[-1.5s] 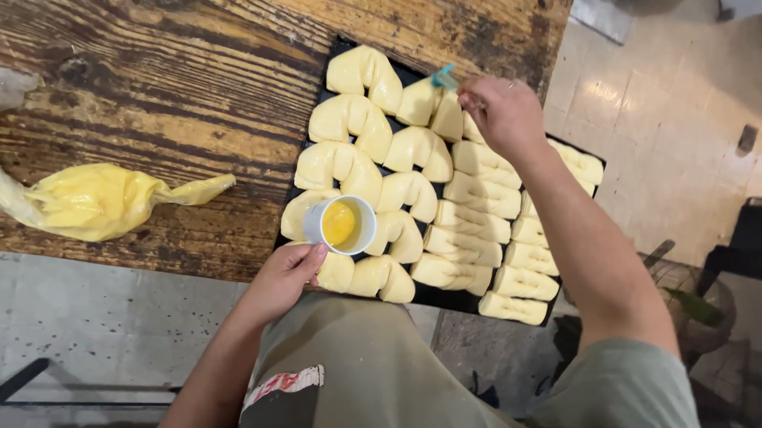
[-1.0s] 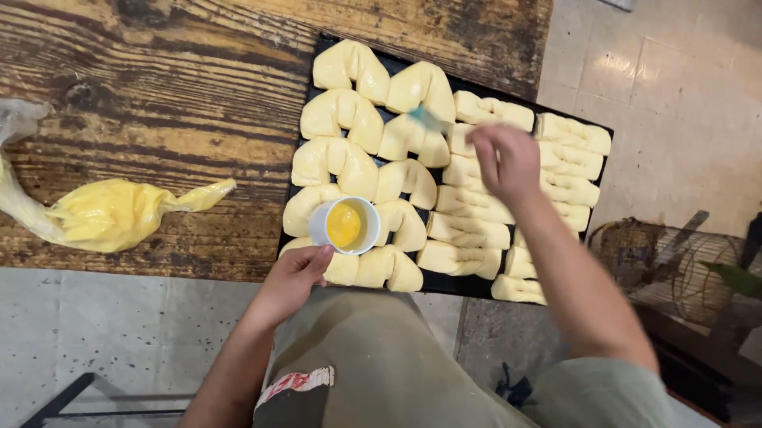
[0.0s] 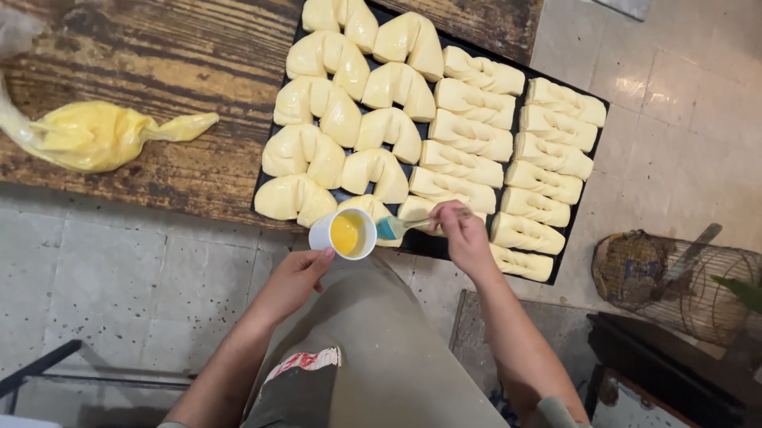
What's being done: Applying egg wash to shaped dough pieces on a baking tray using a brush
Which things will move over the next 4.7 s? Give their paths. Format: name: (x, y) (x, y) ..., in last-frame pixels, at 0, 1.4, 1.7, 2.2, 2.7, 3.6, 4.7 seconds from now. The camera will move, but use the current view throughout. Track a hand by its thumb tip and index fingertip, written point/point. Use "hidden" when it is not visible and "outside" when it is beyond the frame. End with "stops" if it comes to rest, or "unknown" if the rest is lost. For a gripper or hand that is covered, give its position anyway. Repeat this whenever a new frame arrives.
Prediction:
white cup of egg wash: (344, 234) (332, 242) (335, 237) (350, 228) (376, 218) (356, 205) (379, 214)
pastry brush with teal bristles: (413, 224) (404, 229) (415, 214) (422, 227) (410, 213) (457, 78) (419, 220)
left hand: (332, 250)/(325, 280) (318, 260)/(324, 287) (322, 256)/(330, 280) (335, 245)/(340, 273) (364, 230)/(353, 257) (345, 220)/(341, 249) (366, 227)/(359, 255)
right hand: (443, 207)/(429, 223) (419, 228)/(416, 226) (431, 225)/(427, 221) (463, 219)/(444, 223) (430, 206)/(417, 208) (479, 82)/(470, 83) (449, 220)/(437, 221)

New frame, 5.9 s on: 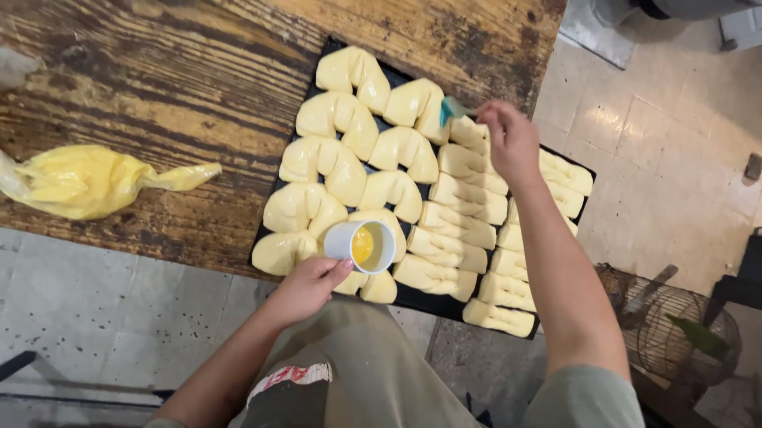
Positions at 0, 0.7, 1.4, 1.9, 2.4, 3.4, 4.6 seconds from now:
white cup of egg wash: (361, 245) (353, 243) (341, 240) (381, 250) (459, 303) (436, 303) (451, 274)
pastry brush with teal bristles: (470, 113) (465, 111) (431, 92) (483, 245) (504, 319) (522, 228) (544, 286)
left hand: (349, 262)/(332, 292) (339, 259)/(325, 288) (326, 260)/(314, 291) (366, 270)/(346, 295) (448, 316)/(439, 337) (430, 321)/(428, 345) (445, 293)/(446, 313)
right hand: (488, 109)/(479, 112) (473, 122)/(467, 117) (427, 109)/(426, 98) (568, 269)/(517, 270) (514, 320)/(505, 317) (516, 271)/(509, 269) (574, 299)/(552, 291)

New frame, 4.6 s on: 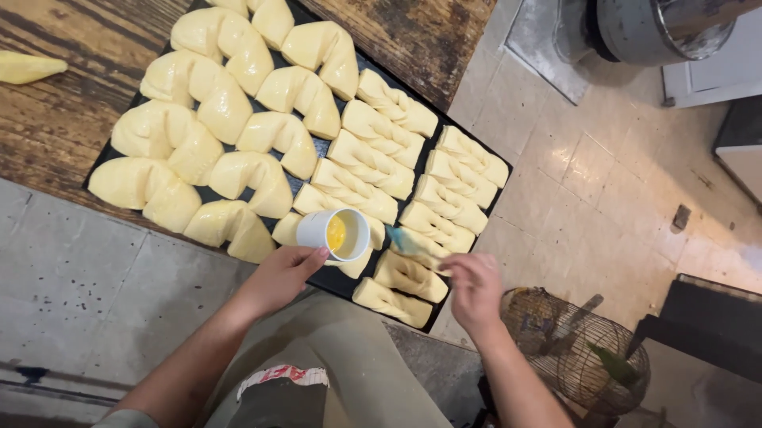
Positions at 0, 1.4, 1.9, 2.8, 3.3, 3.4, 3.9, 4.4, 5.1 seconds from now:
white cup of egg wash: (335, 234) (324, 214) (317, 231) (250, 279) (253, 268) (252, 263) (265, 243) (310, 213) (292, 201)
pastry brush with teal bristles: (427, 254) (454, 133) (417, 218) (365, 184) (327, 239) (338, 215) (374, 166) (346, 219) (379, 138)
left hand: (322, 253)/(323, 277) (316, 229)/(296, 261) (313, 247)/(291, 277) (248, 296)/(237, 336) (247, 288)/(238, 329) (246, 284)/(238, 325) (261, 261)/(242, 300) (310, 228)/(291, 260) (288, 217)/(266, 250)
right hand: (453, 269)/(437, 263) (466, 141)/(463, 143) (479, 224)/(448, 227) (386, 192)/(381, 198) (340, 255)/(338, 250) (367, 220)/(364, 224) (393, 175)/(392, 174) (355, 216)/(349, 216) (397, 149)/(398, 154)

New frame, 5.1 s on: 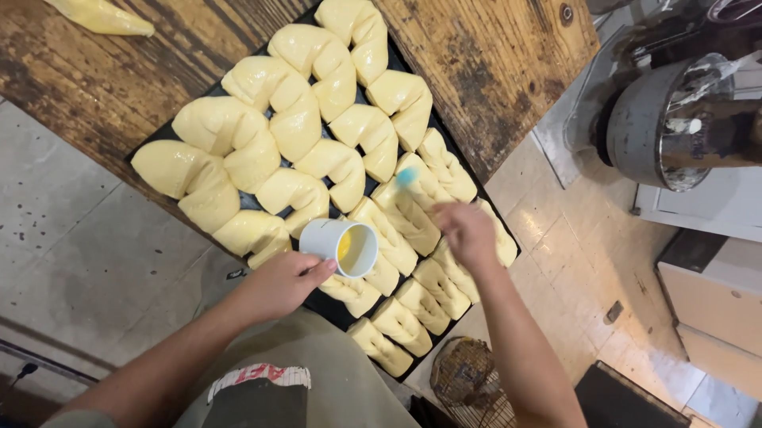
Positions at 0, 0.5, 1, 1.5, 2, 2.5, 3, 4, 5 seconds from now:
white cup of egg wash: (341, 247) (339, 247) (345, 246) (322, 260) (349, 318) (316, 279) (301, 222) (293, 207) (326, 225)
pastry brush with teal bristles: (425, 199) (410, 205) (400, 233) (415, 258) (382, 336) (373, 320) (366, 316) (363, 265) (416, 272)
left hand: (332, 262)/(301, 289) (332, 262)/(298, 288) (335, 263)/(301, 288) (309, 277)/(287, 308) (342, 325)/(304, 339) (299, 297)/(286, 307) (280, 227)/(239, 244) (266, 213)/(225, 226) (312, 228)/(267, 234)
right hand: (439, 216)/(438, 219) (420, 223)/(419, 217) (418, 266)/(413, 261) (428, 278)/(421, 285) (408, 341)/(393, 333) (403, 343)/(386, 338) (366, 333)/(361, 328) (352, 287)/(350, 288) (426, 282)/(423, 279)

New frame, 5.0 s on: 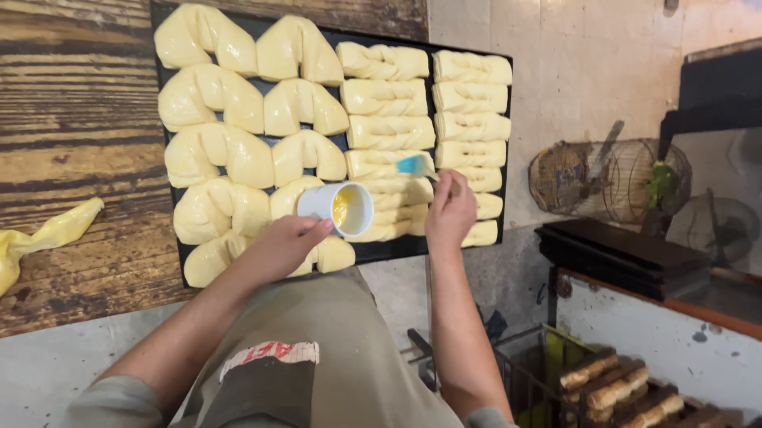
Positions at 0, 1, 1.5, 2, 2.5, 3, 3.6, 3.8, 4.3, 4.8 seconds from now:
white cup of egg wash: (337, 209) (332, 207) (343, 181) (342, 165) (306, 179) (305, 181) (303, 183) (310, 184) (399, 217) (442, 248)
pastry brush with teal bristles: (432, 175) (392, 160) (425, 177) (423, 125) (400, 111) (394, 94) (400, 49) (379, 63) (435, 232) (503, 259)
left hand: (330, 222)/(309, 252) (323, 223)/(305, 251) (334, 195)/(316, 225) (336, 179)/(324, 208) (294, 201)/(290, 231) (297, 200)/(284, 230) (293, 201)/(284, 230) (300, 205)/(295, 232) (391, 229)/(376, 251) (435, 258)/(418, 273)
right hand: (445, 175)/(443, 174) (405, 166)/(402, 165) (484, 187)/(453, 190) (470, 119)/(450, 128) (416, 108)/(411, 109) (409, 90)/(404, 91) (410, 49)/(408, 53) (386, 65)/(383, 68) (475, 243)/(450, 248) (536, 278)/(517, 274)

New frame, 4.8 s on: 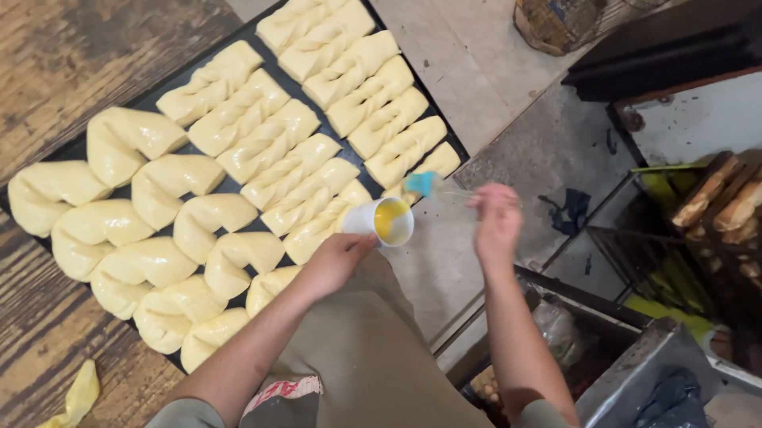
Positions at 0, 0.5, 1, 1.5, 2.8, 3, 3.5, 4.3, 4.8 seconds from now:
white cup of egg wash: (380, 222) (336, 236) (335, 243) (338, 243) (350, 233) (351, 229) (346, 222) (355, 196) (335, 211)
pastry brush with teal bristles: (452, 191) (461, 173) (465, 169) (417, 215) (447, 138) (400, 175) (459, 134) (410, 128) (412, 107)
left hand: (375, 239)/(373, 259) (320, 260)/(326, 281) (321, 263)/(318, 294) (324, 261)/(305, 294) (340, 251)/(318, 279) (339, 248)/(322, 277) (338, 244)/(347, 264) (350, 216)/(357, 231) (326, 234)/(338, 246)
right hand: (497, 190)/(476, 197) (474, 176)/(471, 178) (468, 182)/(468, 183) (429, 224)/(421, 224) (464, 146)/(453, 145) (409, 184)/(407, 181) (472, 138)/(470, 142) (446, 110)/(430, 122) (422, 114)/(421, 115)

